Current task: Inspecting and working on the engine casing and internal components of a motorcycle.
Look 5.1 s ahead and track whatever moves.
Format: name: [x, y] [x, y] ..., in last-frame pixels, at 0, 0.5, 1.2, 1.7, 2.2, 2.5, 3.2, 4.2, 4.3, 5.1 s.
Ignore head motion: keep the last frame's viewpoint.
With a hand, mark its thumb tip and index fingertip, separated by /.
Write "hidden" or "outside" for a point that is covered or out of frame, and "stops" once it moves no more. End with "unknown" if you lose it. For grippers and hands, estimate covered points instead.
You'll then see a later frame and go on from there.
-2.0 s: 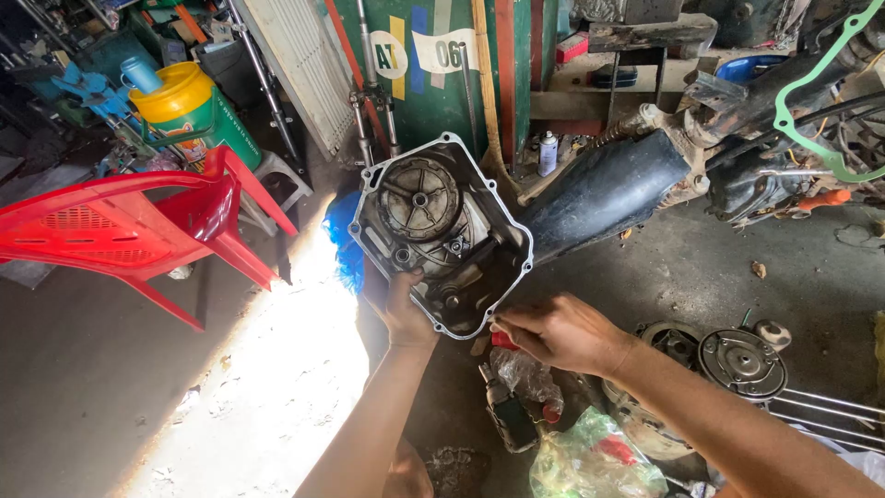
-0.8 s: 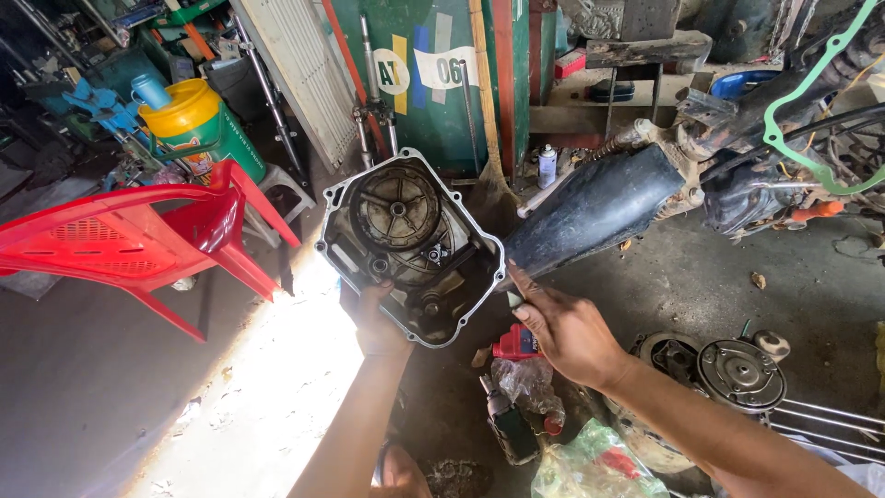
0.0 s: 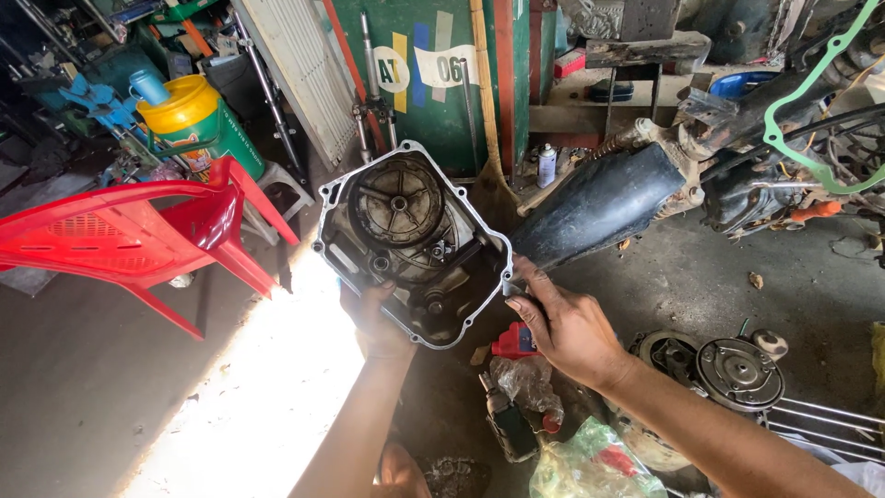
left hand: [382, 286]/[364, 253] [385, 288]/[372, 263] [387, 286]/[386, 270] [390, 286]/[394, 275] [380, 287]/[376, 269] [389, 287]/[390, 272] [392, 286]/[389, 273] [389, 284]/[388, 262] stops

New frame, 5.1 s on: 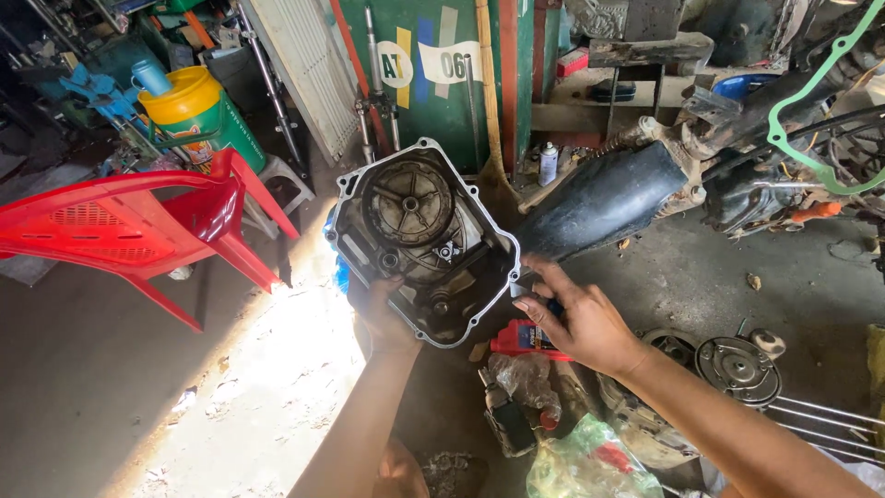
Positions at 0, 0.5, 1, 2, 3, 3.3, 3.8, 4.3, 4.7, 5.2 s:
left hand: [390, 279]/[387, 258] [389, 281]/[384, 253] [393, 280]/[385, 252] [392, 280]/[380, 250] [393, 282]/[383, 250] [392, 281]/[387, 257] [393, 281]/[381, 247] [392, 282]/[385, 253] [394, 282]/[390, 255] [409, 286]/[400, 266]

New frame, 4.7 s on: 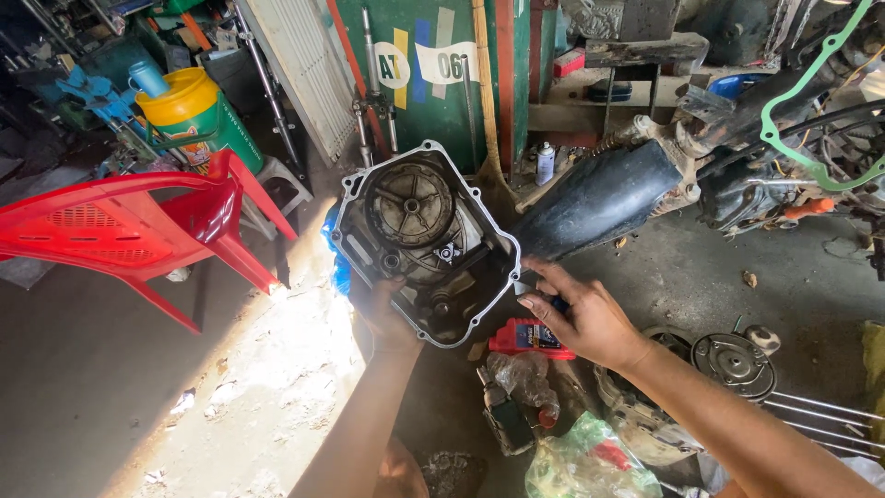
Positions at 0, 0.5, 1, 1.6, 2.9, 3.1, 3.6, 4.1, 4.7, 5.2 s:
metal engine clutch cover: [426, 242] [431, 241] [427, 240] [419, 243] [404, 245] [405, 246] [402, 244] [407, 245] stops
blue-handled scraper knife: [527, 289] [530, 282] [556, 347] [548, 336] [515, 293] stops
left hand: [392, 280]/[388, 254] [407, 284]/[399, 265] [407, 284]/[393, 263] [393, 286]/[390, 269] [378, 292]/[347, 252] [376, 290]/[351, 248] [376, 290]/[346, 249] [384, 293]/[349, 249] [387, 292]/[359, 247] [386, 292]/[363, 245]
right hand: [528, 305]/[529, 257] [522, 291]/[534, 253] [557, 263]/[526, 263] [510, 283]/[517, 294] [512, 297]/[516, 273] [511, 303]/[511, 267] [504, 308]/[516, 249] [505, 302]/[515, 251] stops

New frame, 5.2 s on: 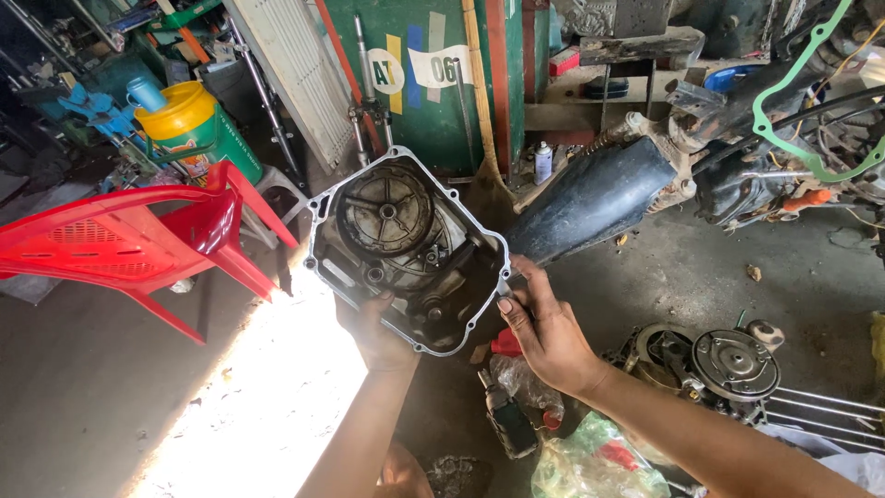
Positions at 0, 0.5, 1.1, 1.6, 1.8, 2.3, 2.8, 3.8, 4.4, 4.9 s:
blue-handled scraper knife: [507, 292] [506, 291] [506, 292] [505, 296] [507, 297] [504, 303] [517, 295] [520, 317] stops
right hand: [504, 302]/[511, 257] [502, 302]/[509, 259] [504, 304]/[507, 261] [503, 308]/[502, 261] [506, 308]/[507, 261] [504, 317]/[506, 263] [519, 312]/[507, 277] [521, 315]/[515, 302] [519, 309]/[516, 308] [512, 308]/[517, 308]

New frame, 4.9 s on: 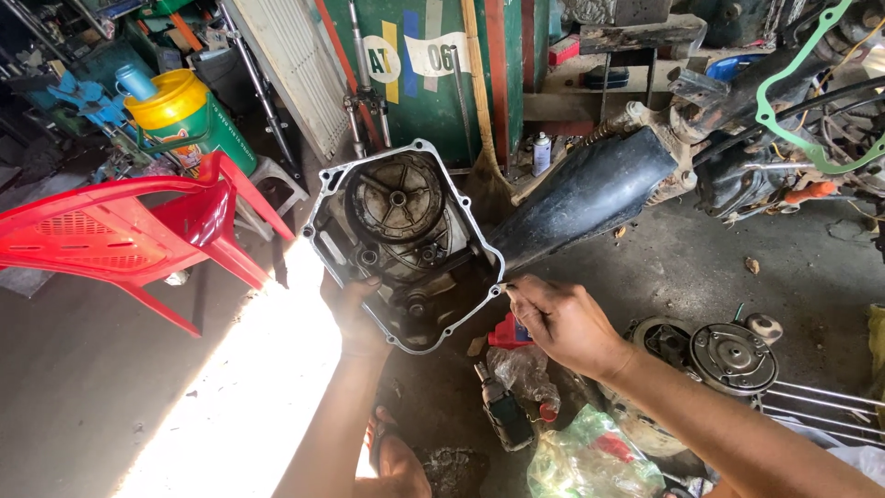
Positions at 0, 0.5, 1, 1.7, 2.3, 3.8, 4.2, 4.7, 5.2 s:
metal engine clutch cover: [404, 245] [407, 252] [410, 253] [423, 260] [410, 253] [417, 244] [418, 244] [417, 239] [456, 237]
blue-handled scraper knife: [519, 310] [516, 309] [518, 308] [514, 320] [513, 305] [508, 298] [483, 330] [507, 300] [545, 303]
left hand: [366, 281]/[356, 243] [367, 286]/[353, 240] [372, 285]/[360, 241] [384, 293]/[375, 241] [371, 283]/[366, 250] [391, 285]/[383, 258] [391, 285]/[376, 256] [391, 282]/[384, 261] [432, 286]/[407, 252]
right hand: [513, 301]/[518, 301] [522, 310]/[520, 305] [515, 312]/[518, 307] [520, 327]/[523, 318] [520, 312]/[508, 291] [509, 302]/[511, 319] [481, 338]/[478, 332] [510, 300]/[502, 306] [527, 280]/[527, 270]

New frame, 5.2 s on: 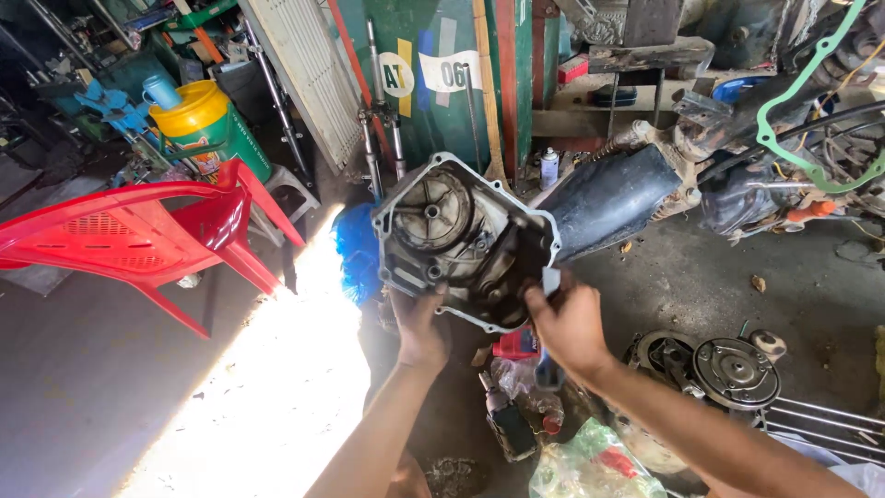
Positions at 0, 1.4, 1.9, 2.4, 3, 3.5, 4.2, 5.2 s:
metal engine clutch cover: [463, 243] [442, 248] [433, 242] [445, 244] stops
blue-handled scraper knife: [549, 311] [599, 356] [577, 363] [536, 276] [533, 271] stops
left hand: [439, 290]/[415, 256] [384, 279]/[373, 230] [380, 277]/[368, 236] [382, 282]/[372, 238] [386, 285]/[371, 239] [389, 286]/[377, 237] stops
right hand: [532, 288]/[533, 278] [563, 288]/[566, 307] [524, 314]/[519, 306] [532, 283]/[549, 229] [521, 281]/[557, 222] [521, 279]/[554, 224] [524, 278]/[553, 225] [528, 272]/[547, 229]

